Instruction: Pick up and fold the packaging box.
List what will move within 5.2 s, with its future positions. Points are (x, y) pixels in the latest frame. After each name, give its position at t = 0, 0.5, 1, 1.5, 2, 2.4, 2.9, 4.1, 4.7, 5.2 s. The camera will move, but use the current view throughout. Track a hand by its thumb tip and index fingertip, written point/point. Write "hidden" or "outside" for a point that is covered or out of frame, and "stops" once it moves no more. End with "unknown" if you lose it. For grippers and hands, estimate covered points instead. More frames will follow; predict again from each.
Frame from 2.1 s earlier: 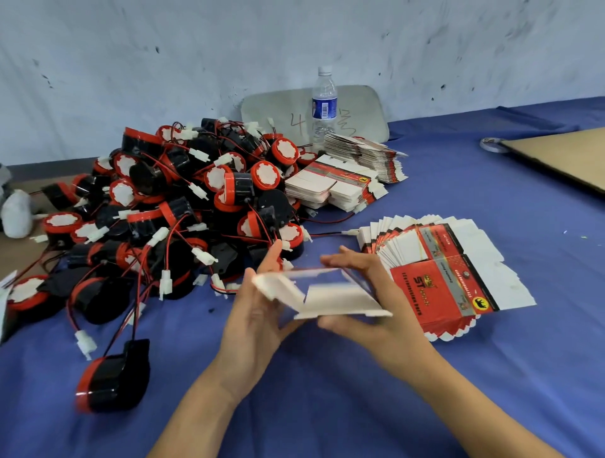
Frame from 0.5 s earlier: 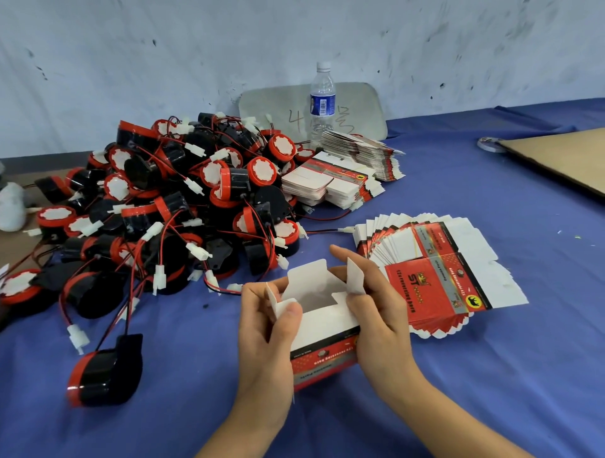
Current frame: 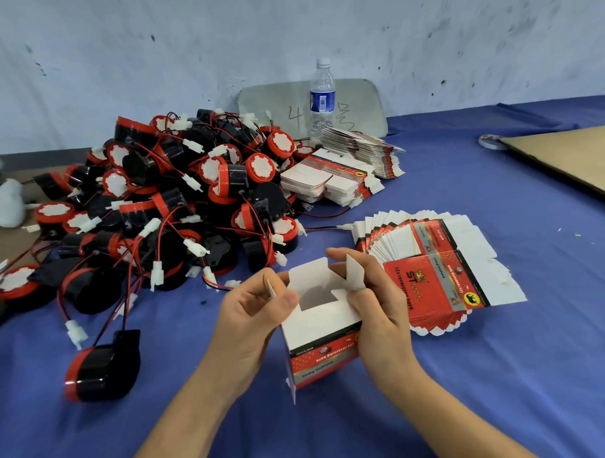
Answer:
red and white packaging box: (320, 330) (314, 330) (312, 340) (312, 351) (348, 317) (347, 326) (342, 308) (318, 324) (313, 297) (299, 302)
left hand: (308, 304)/(281, 315) (298, 290)/(281, 304) (292, 300)/(313, 249) (304, 298)/(287, 225) (341, 316)/(322, 257) (352, 323)/(339, 279) (337, 315)/(319, 257) (295, 290)/(288, 246) (265, 290)/(305, 278) (263, 301)/(295, 275)
right hand: (352, 291)/(327, 258) (348, 297)/(322, 267) (335, 297)/(329, 281) (322, 283)/(310, 301) (384, 263)/(359, 274) (373, 265)/(346, 272) (390, 257)/(388, 228) (327, 303)/(306, 257) (343, 268)/(322, 257) (330, 285)/(314, 243)

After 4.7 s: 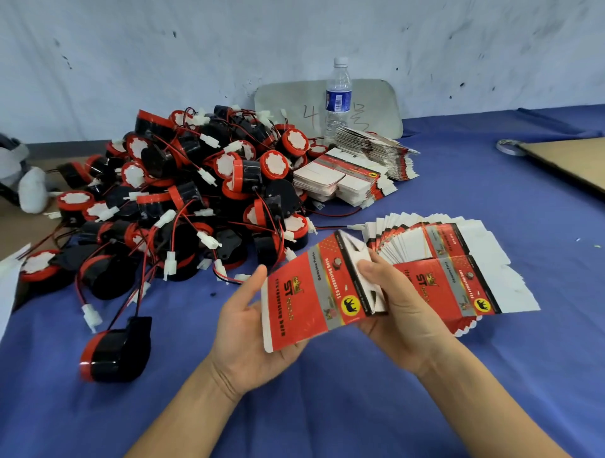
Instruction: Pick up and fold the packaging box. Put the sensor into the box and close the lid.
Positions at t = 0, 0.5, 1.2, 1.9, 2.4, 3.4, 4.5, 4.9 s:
red and white packaging box: (321, 293) (308, 297) (310, 301) (322, 276) (274, 351) (274, 351) (306, 359) (300, 362)
black and red wired sensor: (231, 247) (231, 247) (231, 247) (231, 247) (236, 266) (307, 313) (292, 341) hidden
left hand: (276, 283)/(314, 275) (273, 294)/(305, 271) (278, 269)/(314, 265) (224, 269)/(243, 256) (195, 240)/(222, 253) (245, 248)/(253, 255) (280, 319)/(304, 307) (264, 330)/(244, 341)
right hand: (353, 266)/(333, 254) (339, 283)/(325, 240) (341, 274)/(322, 240) (321, 312)/(328, 256) (336, 334)/(293, 286) (311, 298)/(306, 288) (308, 322)/(302, 346) (307, 315)/(296, 332)

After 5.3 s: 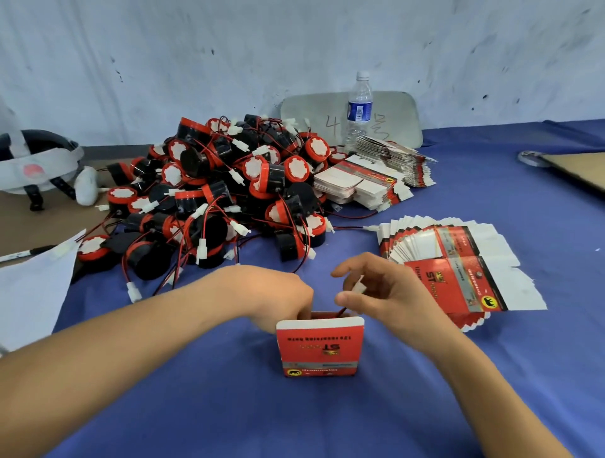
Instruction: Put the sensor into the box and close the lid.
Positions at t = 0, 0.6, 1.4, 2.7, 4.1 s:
red and white packaging box: (320, 347) (310, 333) (317, 368) (306, 298) (309, 296)
black and red wired sensor: hidden hidden (326, 364) (300, 304) (302, 297)
left hand: (295, 318)/(281, 325) (286, 309)/(287, 299) (290, 304)/(291, 301) (281, 318)/(256, 273) (305, 294)/(297, 253)
right hand: (334, 296)/(333, 284) (297, 306)/(288, 307) (297, 339)/(297, 334) (324, 287)/(312, 278) (328, 259)/(306, 266)

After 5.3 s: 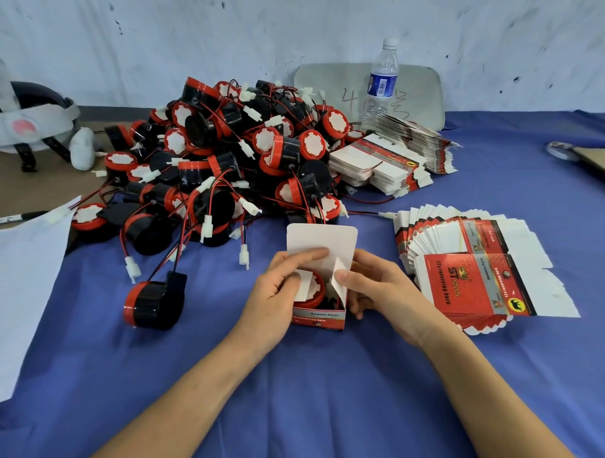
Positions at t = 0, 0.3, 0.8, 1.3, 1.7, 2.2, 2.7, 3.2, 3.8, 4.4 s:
red and white packaging box: (320, 288) (317, 292) (315, 299) (309, 299) (315, 297) (319, 297) (321, 296) (323, 295) (317, 296) (328, 298)
left hand: (296, 273)/(329, 253) (297, 280)/(325, 256) (303, 278)/(316, 261) (295, 296)/(304, 287) (308, 291)/(318, 272) (311, 310)/(324, 287) (313, 301)/(328, 282) (315, 301)/(324, 277) (309, 304)/(323, 283) (322, 266)/(328, 267)
right hand: (333, 275)/(324, 258) (323, 288)/(315, 262) (321, 293)/(309, 260) (307, 319)/(304, 271) (318, 287)/(313, 257) (330, 299)/(314, 274) (331, 297)/(319, 273) (333, 299)/(318, 272) (332, 303)/(323, 271) (333, 272)/(329, 273)

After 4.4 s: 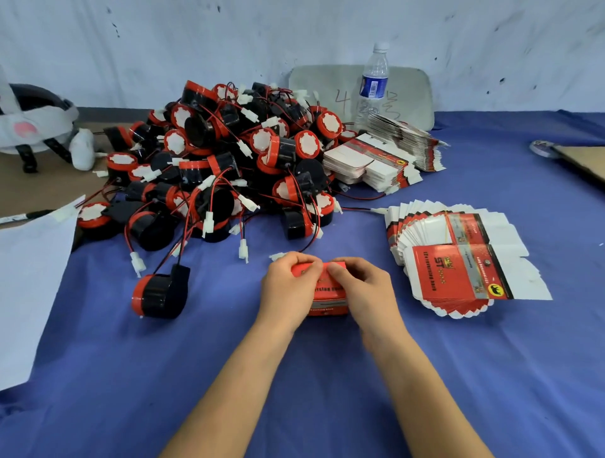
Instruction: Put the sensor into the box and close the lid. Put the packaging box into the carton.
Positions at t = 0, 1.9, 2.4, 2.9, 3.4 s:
red and white packaging box: (473, 272) (473, 272) (442, 270) (445, 252) (540, 231)
left hand: (318, 258)/(323, 259) (432, 306)/(432, 274) (417, 298)/(423, 266) (422, 298)/(416, 239) (420, 300)/(428, 242)
right hand: (328, 263)/(325, 265) outside (475, 297)/(435, 240) (465, 258)/(436, 232) (523, 239)/(510, 205)

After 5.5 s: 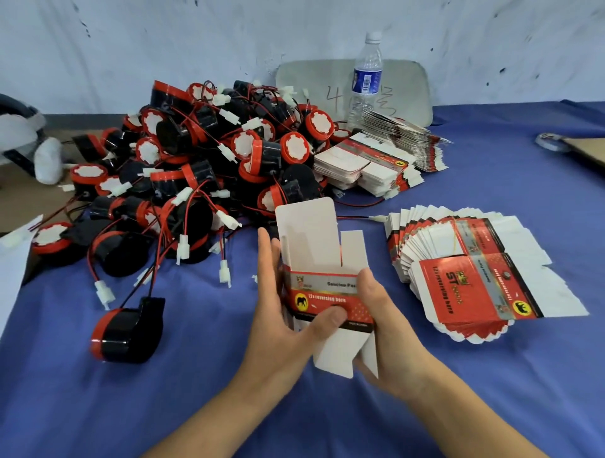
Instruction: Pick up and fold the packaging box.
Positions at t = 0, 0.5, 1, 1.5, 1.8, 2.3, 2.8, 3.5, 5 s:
red and white packaging box: hidden (320, 288) (301, 294) (360, 280) (339, 303) (331, 319) (324, 315) (338, 306) (345, 312)

